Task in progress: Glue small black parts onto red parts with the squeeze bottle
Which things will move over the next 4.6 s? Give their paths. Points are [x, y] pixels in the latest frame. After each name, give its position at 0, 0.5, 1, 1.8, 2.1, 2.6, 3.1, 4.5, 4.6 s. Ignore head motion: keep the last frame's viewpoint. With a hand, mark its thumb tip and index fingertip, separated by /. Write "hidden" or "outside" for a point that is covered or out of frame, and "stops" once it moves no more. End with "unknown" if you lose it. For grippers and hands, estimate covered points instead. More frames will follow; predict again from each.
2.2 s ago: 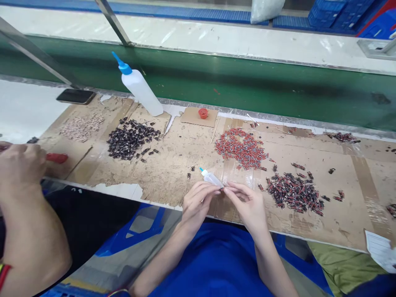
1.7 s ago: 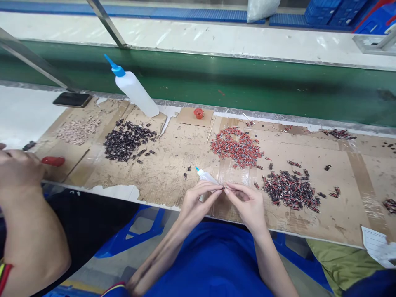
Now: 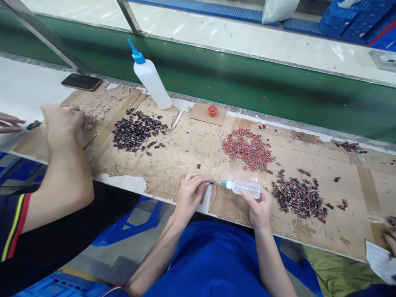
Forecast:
small squeeze bottle with blue tip: [244, 188] [243, 187] [239, 185] [236, 184] [240, 186] [226, 182] stops
small black part: [211, 181] [215, 186] [216, 186] [216, 186] [215, 185] [214, 186] [210, 185] [235, 189] [244, 192]
small red part: hidden hidden hidden hidden hidden hidden [253, 170] [239, 189] [247, 191]
left hand: [207, 182]/[213, 182] [211, 187]/[216, 182] [212, 187]/[215, 183] [212, 186]/[214, 184] [212, 187]/[215, 184] [211, 187]/[214, 186] [208, 188]/[210, 185] [236, 190]/[238, 191] [245, 196]/[248, 192]
right hand: [240, 188]/[240, 184] [242, 184]/[240, 187] [237, 185]/[235, 187] [236, 184]/[234, 187] [242, 184]/[240, 188] [239, 179]/[240, 172] [256, 168]/[254, 171] [240, 192]/[236, 188] [250, 195]/[247, 189]

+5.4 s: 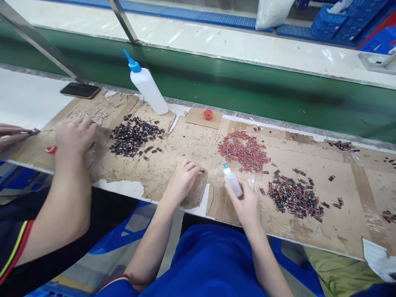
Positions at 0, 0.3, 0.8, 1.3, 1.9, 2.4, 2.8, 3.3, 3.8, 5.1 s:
small squeeze bottle with blue tip: [232, 181] [252, 191] [246, 188] [247, 188] [249, 189] [215, 173] [219, 178] stops
small black part: [203, 172] [223, 185] [223, 184] [223, 185] [223, 184] [194, 179] [196, 181] [206, 185] [230, 191] [240, 197]
small red part: hidden hidden hidden hidden hidden hidden [242, 171] [245, 170] [239, 188] [244, 197]
left hand: [203, 172]/[208, 173] [220, 186]/[224, 182] [220, 185]/[223, 182] [220, 185]/[222, 184] [220, 185]/[221, 184] [191, 181]/[196, 178] [193, 182]/[198, 181] [202, 188]/[208, 185] [227, 195]/[235, 191] [241, 200]/[244, 200]
right hand: [226, 186]/[229, 180] [247, 188]/[246, 187] [245, 185]/[242, 189] [246, 184]/[244, 191] [250, 184]/[248, 189] [210, 178]/[220, 171] [244, 175]/[241, 170] [248, 171]/[246, 170] [243, 194]/[241, 188] [245, 201]/[242, 197]

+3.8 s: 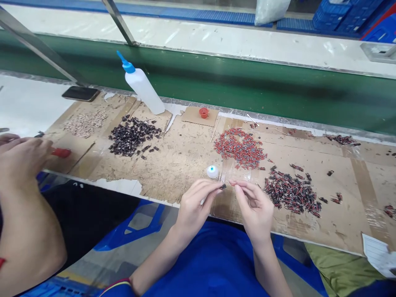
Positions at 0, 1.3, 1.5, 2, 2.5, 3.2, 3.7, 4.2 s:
pile of assembled red and black parts: [293, 193] [293, 193] [293, 193] [302, 198] [345, 203] [337, 201] [338, 203] hidden
small black part: [223, 186] [234, 192] [246, 193] hidden hidden hidden hidden hidden
small red part: [232, 183] [237, 192] [249, 192] hidden hidden hidden hidden hidden
left hand: [220, 190]/[227, 186] [234, 195]/[238, 195] [242, 202]/[246, 194] [216, 203]/[220, 204] [193, 191]/[192, 189] [182, 181]/[179, 179] [192, 182]/[188, 179] [199, 191]/[199, 187]
right hand: [236, 188]/[234, 183] [238, 196]/[235, 192] [250, 195]/[247, 194] [264, 179]/[260, 173] [345, 180]/[341, 174] [340, 167]/[340, 171] [341, 171]/[345, 173] unknown

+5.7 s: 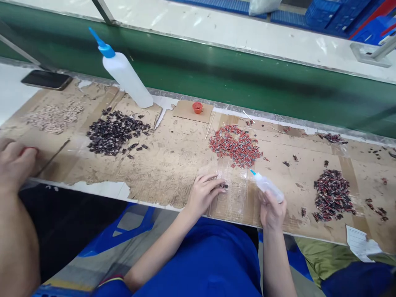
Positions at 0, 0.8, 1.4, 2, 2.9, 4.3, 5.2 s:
small squeeze bottle with blue tip: [268, 187] [253, 188] [251, 186] [251, 187] [219, 190] stops
small black part: [225, 186] [226, 186] [226, 185] [226, 186] [223, 182] [253, 191] [259, 192]
small red part: hidden hidden hidden hidden [263, 157] [256, 190] [261, 192]
left hand: [224, 188]/[225, 184] [224, 186]/[226, 185] [224, 186]/[226, 185] [224, 186]/[226, 186] [221, 184]/[223, 183] [251, 193]/[257, 193] [258, 197]/[260, 195]
right hand: [263, 189]/[265, 190] [249, 184]/[249, 189] [247, 184]/[247, 189] [247, 184]/[246, 188] [268, 158]/[262, 158] [257, 192]/[253, 189] [262, 198]/[256, 191]

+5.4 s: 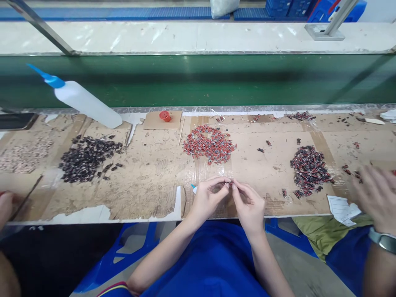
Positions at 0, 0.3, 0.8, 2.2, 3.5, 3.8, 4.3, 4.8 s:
small squeeze bottle with blue tip: [195, 189] [195, 189] [195, 189] [226, 186] [260, 186] [269, 184] [246, 179] [237, 180]
handful of small black parts: hidden hidden hidden [98, 158] [176, 174] stops
small black part: hidden hidden hidden hidden hidden [223, 185] [216, 182] [216, 180]
left hand: [230, 185]/[233, 184] [229, 187]/[234, 186] [228, 183]/[225, 165] [106, 150]/[105, 148] [207, 190]/[212, 188] [220, 186]/[223, 187] [212, 183]/[217, 180] [212, 182]/[215, 181]
right hand: [233, 187]/[228, 181] [233, 187]/[230, 183] [276, 174]/[289, 163] [219, 192]/[223, 183] [259, 186]/[257, 179] [265, 182]/[262, 177] [242, 175]/[241, 179] [232, 175]/[232, 179]

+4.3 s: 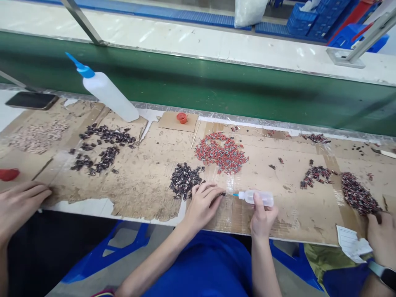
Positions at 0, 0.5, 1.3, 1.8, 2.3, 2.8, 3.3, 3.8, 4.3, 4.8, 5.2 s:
small squeeze bottle with blue tip: [256, 197] [247, 196] [245, 196] [253, 196] [270, 179] stops
small black part: [223, 194] [224, 192] [223, 192] [223, 193] [222, 193] [205, 207] [205, 202] [210, 192] [216, 186] [225, 185] [226, 185]
small red part: hidden hidden hidden hidden hidden hidden [235, 174] [233, 176] [233, 179] [238, 183] [232, 189]
left hand: [219, 195]/[224, 193] [220, 193]/[222, 193] [220, 193]/[222, 193] [220, 193]/[222, 193] [218, 193]/[225, 192] [206, 206]/[210, 207] [204, 204]/[204, 200] [210, 195]/[209, 188] [214, 189]/[214, 183] [224, 187]/[226, 182] [223, 188]/[228, 183]
right hand: [253, 192]/[250, 195] [243, 191]/[241, 194] [242, 191]/[239, 193] [252, 191]/[249, 194] [260, 181]/[277, 180] [238, 173]/[237, 175] [237, 174]/[238, 173] [233, 175]/[231, 173] [233, 183]/[232, 177] [243, 187]/[236, 178] [234, 195]/[230, 188]

